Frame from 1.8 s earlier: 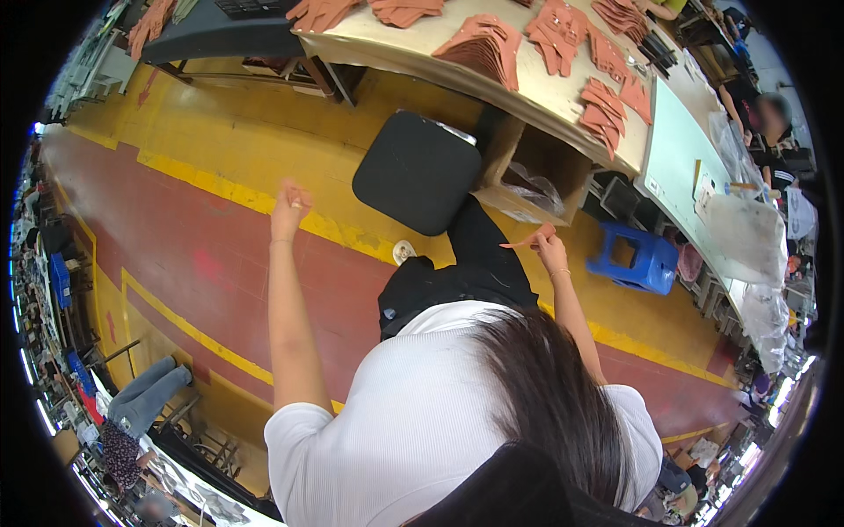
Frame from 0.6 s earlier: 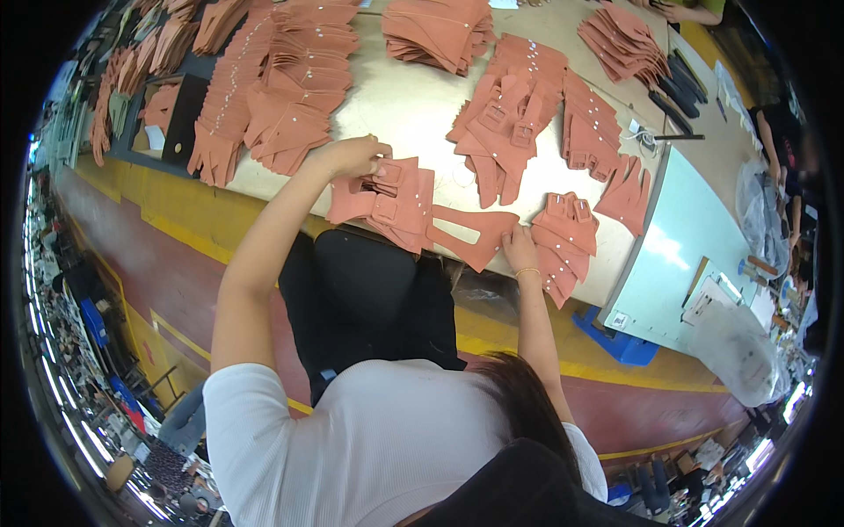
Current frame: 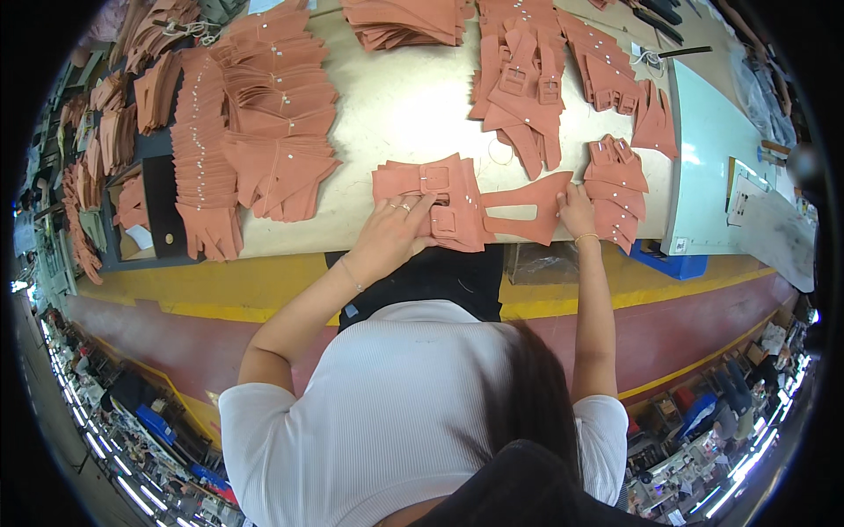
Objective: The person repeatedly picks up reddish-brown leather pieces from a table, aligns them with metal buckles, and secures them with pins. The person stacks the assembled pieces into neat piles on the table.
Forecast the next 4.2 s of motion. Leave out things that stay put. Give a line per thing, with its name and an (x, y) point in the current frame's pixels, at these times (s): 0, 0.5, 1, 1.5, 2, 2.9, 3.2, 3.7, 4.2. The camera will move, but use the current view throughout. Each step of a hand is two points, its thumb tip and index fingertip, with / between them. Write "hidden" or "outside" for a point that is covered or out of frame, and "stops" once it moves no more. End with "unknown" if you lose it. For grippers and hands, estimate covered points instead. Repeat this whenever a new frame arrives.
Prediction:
forked reddish-brown leather strap piece: (541, 208) (546, 196) (505, 97) (409, 111) stops
left hand: (432, 245)/(432, 201) (412, 237)/(432, 212) (420, 228)/(423, 201) (421, 192)/(417, 162) (432, 205)/(424, 159) (434, 207)/(430, 163) unknown
right hand: (558, 193)/(565, 190) (565, 186)/(573, 187) (551, 130)/(559, 106) (466, 133)/(461, 113) (455, 209)/(453, 192) (450, 207)/(445, 191) (450, 208)/(446, 192) (449, 209)/(446, 188) (564, 152)/(577, 137)

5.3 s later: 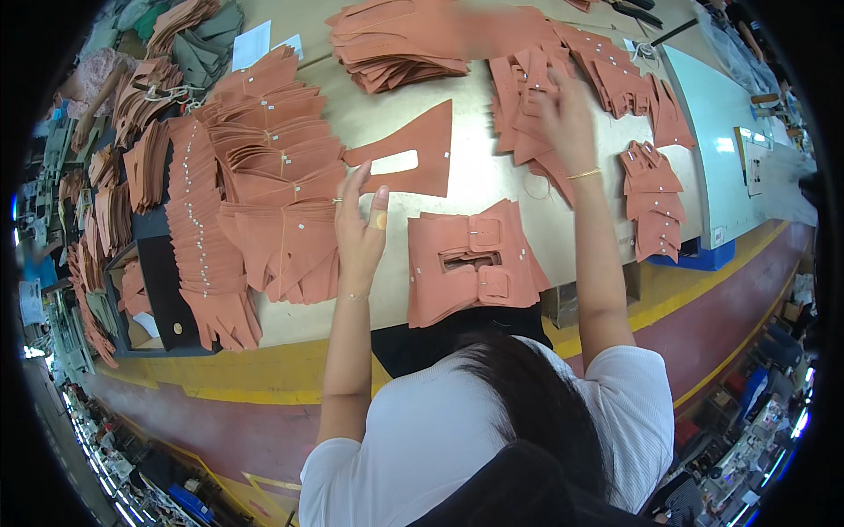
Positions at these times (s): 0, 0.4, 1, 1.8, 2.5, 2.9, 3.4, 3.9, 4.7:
forked reddish-brown leather strap piece: (422, 152) (417, 163) (447, 111) (643, 176) (595, 209) stops
reddish-brown leather piece with two buckles: (531, 112) (531, 112) (531, 112) (531, 112) (531, 112) (531, 112) (548, 113) (409, 152) (412, 148)
left hand: (383, 194)/(368, 169) (387, 194)/(396, 185) (384, 190)/(390, 183) (398, 193)/(406, 191) (398, 188)/(407, 186) (429, 130)/(428, 128) (532, 129)/(534, 103) (385, 116)/(359, 70) (535, 122)/(535, 77)
right hand: (541, 96)/(551, 71) (421, 127)/(407, 93) (446, 105)/(446, 90) (650, 156)/(650, 140) (579, 130)/(579, 119) (547, 72)/(553, 65) (562, 82)/(563, 77) (560, 73)/(561, 61) (566, 78)/(565, 78)

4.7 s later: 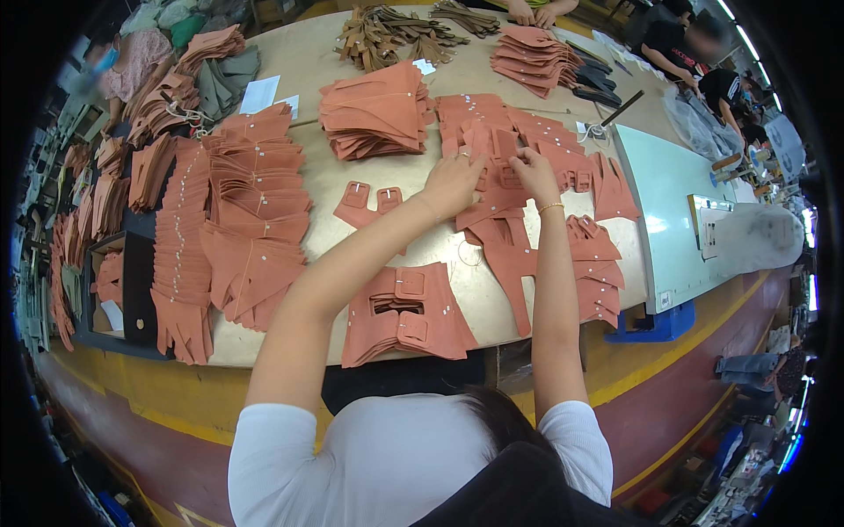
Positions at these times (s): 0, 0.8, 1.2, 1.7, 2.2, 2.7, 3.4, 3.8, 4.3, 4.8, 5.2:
reddish-brown leather piece with two buckles: (368, 211) (368, 211) (368, 211) (384, 208) (316, 266) (368, 324) (373, 338) (362, 336) (347, 299) (370, 280) (371, 272)
forked reddish-brown leather strap piece: (512, 178) (529, 170) (622, 183) (568, 253) (512, 256) (429, 311) (430, 315) (416, 321) (388, 241) (418, 204) (421, 203)
left hand: (477, 198)/(481, 157) (480, 193)/(480, 168) (434, 188)/(434, 163) (379, 183)/(363, 173) (318, 236)/(311, 171) (377, 312)/(375, 274) (375, 313)/(367, 287) (360, 305)/(351, 265) (346, 256)/(329, 223) (388, 225)/(389, 193) (394, 218)/(395, 190)
right hand: (511, 159)/(513, 159) (542, 158)/(542, 153) (659, 176)/(661, 165) (631, 218)/(623, 200) (595, 188)/(573, 165) (408, 246)/(402, 242) (403, 254)/(402, 257) (382, 271)/(378, 272) (354, 264)/(372, 234) (436, 182)/(435, 182) (431, 191)/(437, 190)

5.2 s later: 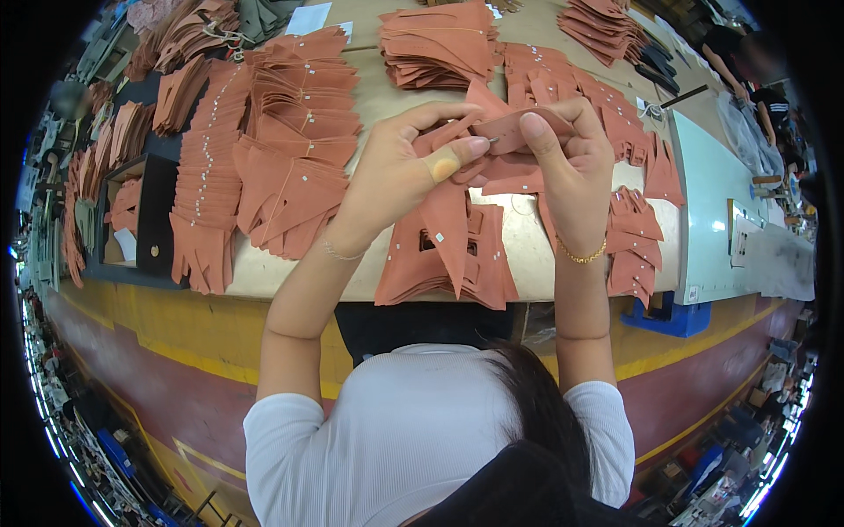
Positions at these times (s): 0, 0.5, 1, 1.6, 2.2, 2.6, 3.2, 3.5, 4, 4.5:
reddish-brown leather piece with two buckles: (446, 198) (463, 167) (493, 186) (453, 167) (470, 171) (453, 143) (516, 144) (450, 124) (356, 106) (337, 114)
forked reddish-brown leather strap piece: (514, 132) (496, 120) (527, 243) (514, 250) (483, 236) (439, 246) (551, 192) (512, 132) (461, 100) (467, 148)
left hand: (481, 142)/(480, 116) (488, 130)/(482, 98) (515, 203)/(507, 153) (473, 171)/(505, 190) (508, 211)/(507, 203) (480, 187)/(493, 171) (495, 199)/(470, 105) (466, 175)/(493, 163) (395, 163)/(440, 149) (335, 115)/(382, 88)
right hand: (530, 120)/(531, 122) (514, 156)/(523, 140) (552, 202)/(555, 154) (525, 189)/(546, 147) (506, 240)/(539, 148) (491, 201)/(517, 167) (573, 156)/(566, 141) (516, 87)/(507, 84) (389, 183)/(393, 139) (482, 194)/(480, 185)

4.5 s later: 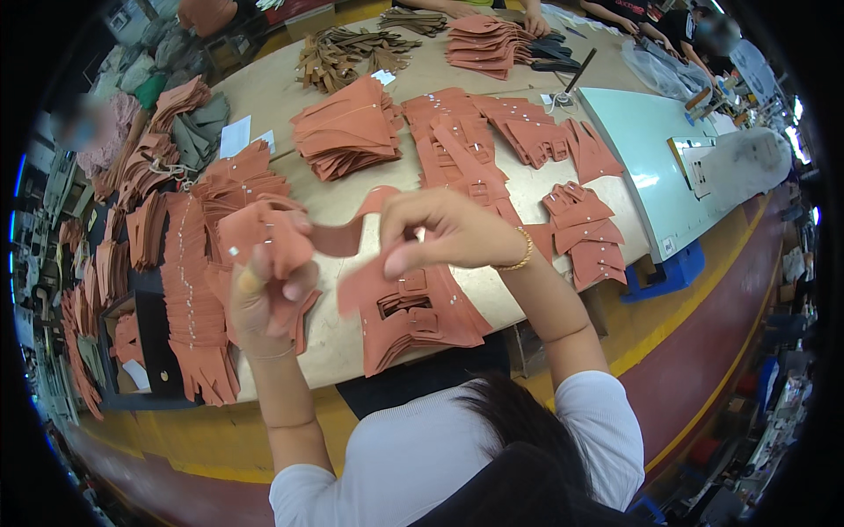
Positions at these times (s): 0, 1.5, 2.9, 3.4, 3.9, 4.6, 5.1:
forked reddish-brown leather strap piece: (537, 240) (537, 240) (537, 240) (537, 240) (537, 240) (521, 237) (491, 249)
reddish-brown leather piece with two buckles: (264, 237) (307, 209) (310, 206) (340, 213) (379, 314) stops
forked reddish-brown leather strap piece: (363, 231) (399, 187) (386, 231) (444, 219) (424, 286) (441, 301) (441, 301)
reddish-brown leather piece with two buckles: (457, 210) (457, 210) (457, 210) (457, 210) (457, 210) (457, 207) (434, 207)
left hand: (256, 245)/(287, 207) (357, 212)/(338, 191) (360, 259)/(343, 203) (371, 251)/(361, 219) (360, 333)/(347, 315) (440, 206)/(429, 183) (426, 196)/(434, 177)
right hand: (385, 263)/(386, 255) (424, 175)/(429, 175) (385, 263)/(393, 243) (418, 272)/(423, 212) (434, 299)/(435, 284) (522, 276)/(517, 275) (505, 247)/(507, 234)

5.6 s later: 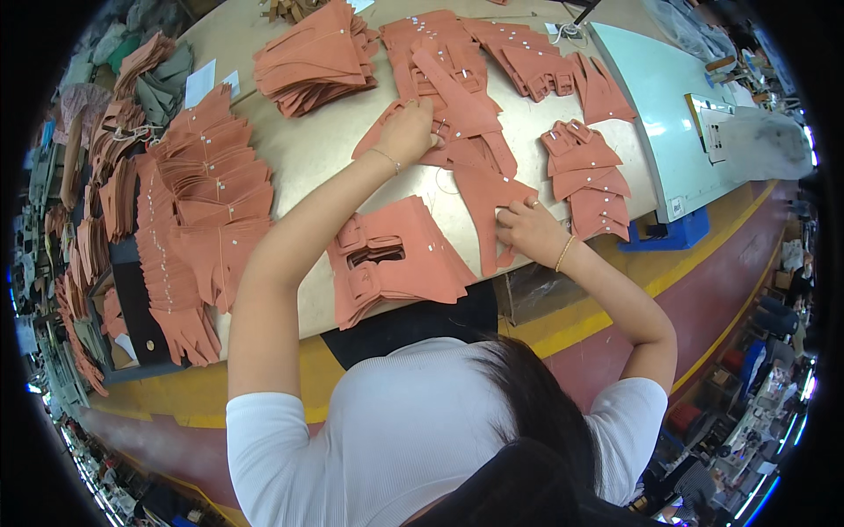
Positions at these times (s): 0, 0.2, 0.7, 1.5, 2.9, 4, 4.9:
forked reddish-brown leather strap piece: (493, 198) (487, 201) (461, 102) (322, 193) (322, 159) (398, 92) (331, 214)
reddish-brown leather piece with two buckles: (415, 138) (426, 131) (394, 125) (378, 230) (370, 184) (349, 150) (356, 170)
left hand: (436, 135)/(426, 116) (440, 129)/(431, 115) (400, 138)/(391, 86) (370, 233)/(379, 203) (366, 198)/(376, 156) (361, 134)/(364, 96) (357, 200)/(371, 153)
right hand: (514, 245)/(507, 238) (508, 247)/(508, 234) (489, 88)/(471, 74) (385, 179)/(380, 179) (373, 168)/(374, 130) (441, 39)/(441, 44) (388, 206)/(406, 148)

